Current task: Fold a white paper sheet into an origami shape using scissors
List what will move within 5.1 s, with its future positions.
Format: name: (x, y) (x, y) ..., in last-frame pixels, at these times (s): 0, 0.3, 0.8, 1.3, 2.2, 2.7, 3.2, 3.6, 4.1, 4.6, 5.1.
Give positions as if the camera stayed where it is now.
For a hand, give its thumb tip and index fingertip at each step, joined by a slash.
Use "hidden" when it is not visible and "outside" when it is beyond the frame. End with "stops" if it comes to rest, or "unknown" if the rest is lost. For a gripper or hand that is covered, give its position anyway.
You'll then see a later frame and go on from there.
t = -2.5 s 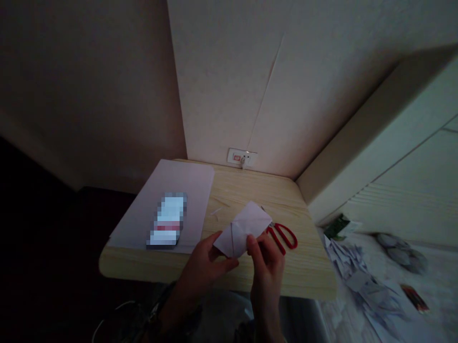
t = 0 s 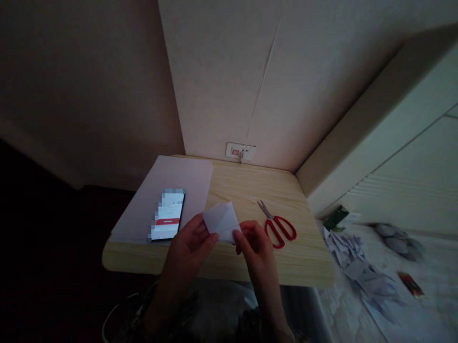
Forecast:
folded white origami paper: (223, 222) (228, 221) (236, 244) (234, 252) (230, 241) (225, 242) (220, 245) (205, 233) (218, 236) (220, 237) (224, 240)
left hand: (225, 233)/(219, 217) (226, 226)/(222, 224) (232, 242)/(232, 241) (228, 241)/(229, 239) (223, 232)/(220, 229) (221, 232)/(221, 231) (221, 232)/(223, 240) (196, 221)/(197, 225) (223, 236)/(219, 235) (223, 239)/(220, 222) (227, 241)/(222, 218)
right hand: (235, 230)/(238, 235) (238, 232)/(242, 245) (243, 235)/(241, 235) (247, 241)/(239, 248) (231, 234)/(241, 243) (231, 233)/(236, 243) (224, 235)/(225, 240) (244, 227)/(244, 230) (231, 234)/(232, 243) (234, 232)/(234, 236) (234, 232)/(235, 238)

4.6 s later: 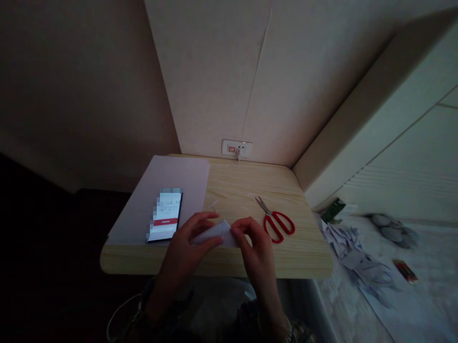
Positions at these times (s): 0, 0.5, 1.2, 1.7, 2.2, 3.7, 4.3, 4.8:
folded white origami paper: (218, 234) (223, 237) (225, 242) (227, 244) (231, 234) (229, 228) (236, 232) (230, 232)
left hand: (221, 236)/(218, 220) (225, 238)/(220, 215) (226, 233)/(223, 234) (213, 232)/(227, 229) (226, 238)/(228, 236) (224, 230)/(221, 234) (228, 235)/(227, 227) (222, 223)/(221, 214)
right hand: (233, 229)/(232, 233) (232, 229)/(234, 235) (231, 233)/(235, 243) (235, 232)/(237, 243) (243, 224)/(243, 232) (243, 228)/(245, 223) (237, 234)/(232, 232) (237, 233)/(230, 233)

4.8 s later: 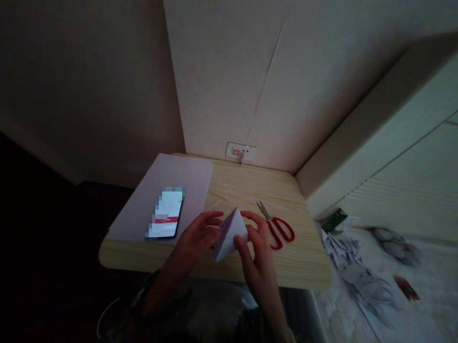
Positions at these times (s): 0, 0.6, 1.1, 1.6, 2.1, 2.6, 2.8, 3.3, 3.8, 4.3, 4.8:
folded white origami paper: (231, 234) (225, 244) (223, 250) (232, 243) (235, 247) (232, 237) (234, 243) (225, 245) (235, 251) (225, 243) (221, 241)
left hand: (223, 225)/(223, 216) (224, 230)/(226, 219) (226, 245)/(231, 220) (222, 234)/(223, 232) (223, 239)/(224, 236) (217, 234)/(219, 223) (222, 240)/(226, 224) (218, 227)/(220, 231) (223, 248)/(227, 240) (211, 239)/(218, 239) (210, 229)/(213, 236)
right hand: (237, 236)/(231, 235) (230, 249)/(224, 240) (226, 252)/(225, 249) (237, 246)/(240, 227) (252, 234)/(255, 225) (263, 226)/(258, 231) (264, 226)/(259, 233) (239, 234)/(237, 231) (261, 228)/(258, 236) (241, 232)/(239, 233) (244, 239)/(232, 231)

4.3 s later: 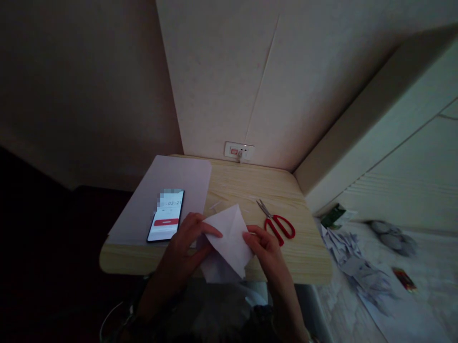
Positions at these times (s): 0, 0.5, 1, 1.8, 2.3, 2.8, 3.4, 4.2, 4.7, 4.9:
folded white origami paper: (227, 243) (223, 242) (224, 242) (230, 257) (234, 248) (227, 239) (231, 242) (226, 232) (235, 229) (241, 231)
left hand: (213, 240)/(220, 239) (212, 230)/(215, 237) (214, 231)/(217, 236) (220, 234)/(220, 239) (229, 246)/(225, 220) (216, 228)/(209, 205) (203, 267)/(229, 230) (221, 233)/(221, 213) (221, 242)/(226, 222) (223, 239)/(227, 224)
right hand: (243, 231)/(240, 232) (247, 239)/(234, 231) (232, 240)/(238, 228) (246, 250)/(247, 228) (249, 234)/(253, 242) (262, 236)/(251, 233) (249, 247)/(243, 242) (241, 243)/(244, 221) (254, 237)/(252, 238) (260, 238)/(259, 241)

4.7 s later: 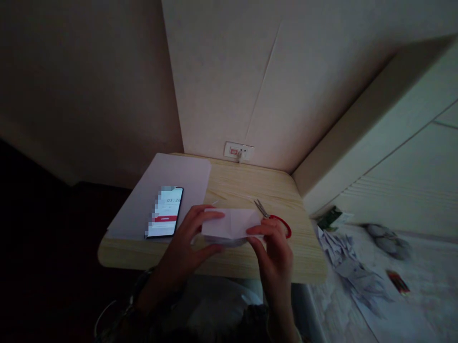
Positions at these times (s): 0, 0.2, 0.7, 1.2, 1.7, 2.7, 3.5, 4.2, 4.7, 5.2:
folded white origami paper: (231, 226) (237, 228) (229, 233) (219, 222) (219, 227) (225, 230) (225, 231) (223, 223) (222, 219) (224, 228)
left hand: (218, 239)/(223, 219) (220, 236)/(224, 221) (209, 226)/(216, 229) (218, 223)/(221, 210) (216, 224)/(216, 216) (223, 232)/(225, 217) (221, 229)/(222, 218) (219, 224)/(219, 217) (218, 223)/(219, 212) (206, 214)/(209, 215)
right hand: (250, 234)/(248, 235) (256, 235)/(254, 238) (254, 237)/(249, 238) (247, 242)/(232, 241) (226, 253)/(226, 237) (238, 234)/(238, 241) (240, 236)/(239, 239) (236, 247)/(233, 250) (237, 237)/(232, 235) (241, 239)/(230, 245)

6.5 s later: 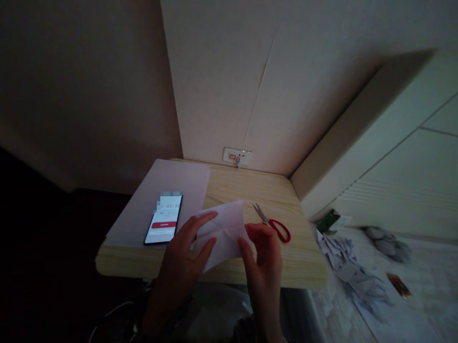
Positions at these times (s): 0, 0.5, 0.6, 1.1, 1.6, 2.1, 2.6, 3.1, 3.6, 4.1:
folded white origami paper: (223, 233) (230, 242) (232, 244) (228, 245) (226, 240) (227, 241) (234, 247) (241, 248) (232, 251) (225, 268)
left hand: (215, 235)/(218, 215) (219, 242)/(229, 225) (221, 243)/(231, 227) (218, 243)/(228, 228) (208, 228)/(215, 220) (209, 232)/(210, 216) (210, 235)/(218, 225) (221, 245)/(224, 243) (212, 235)/(209, 228) (206, 236)/(208, 235)
right hand: (243, 237)/(250, 230) (238, 237)/(240, 230) (239, 235)/(238, 234) (241, 238)/(236, 239) (223, 259)/(252, 213) (250, 249)/(241, 232) (260, 248)/(251, 250) (264, 239)/(262, 247) (254, 238)/(251, 241) (256, 246)/(246, 245)

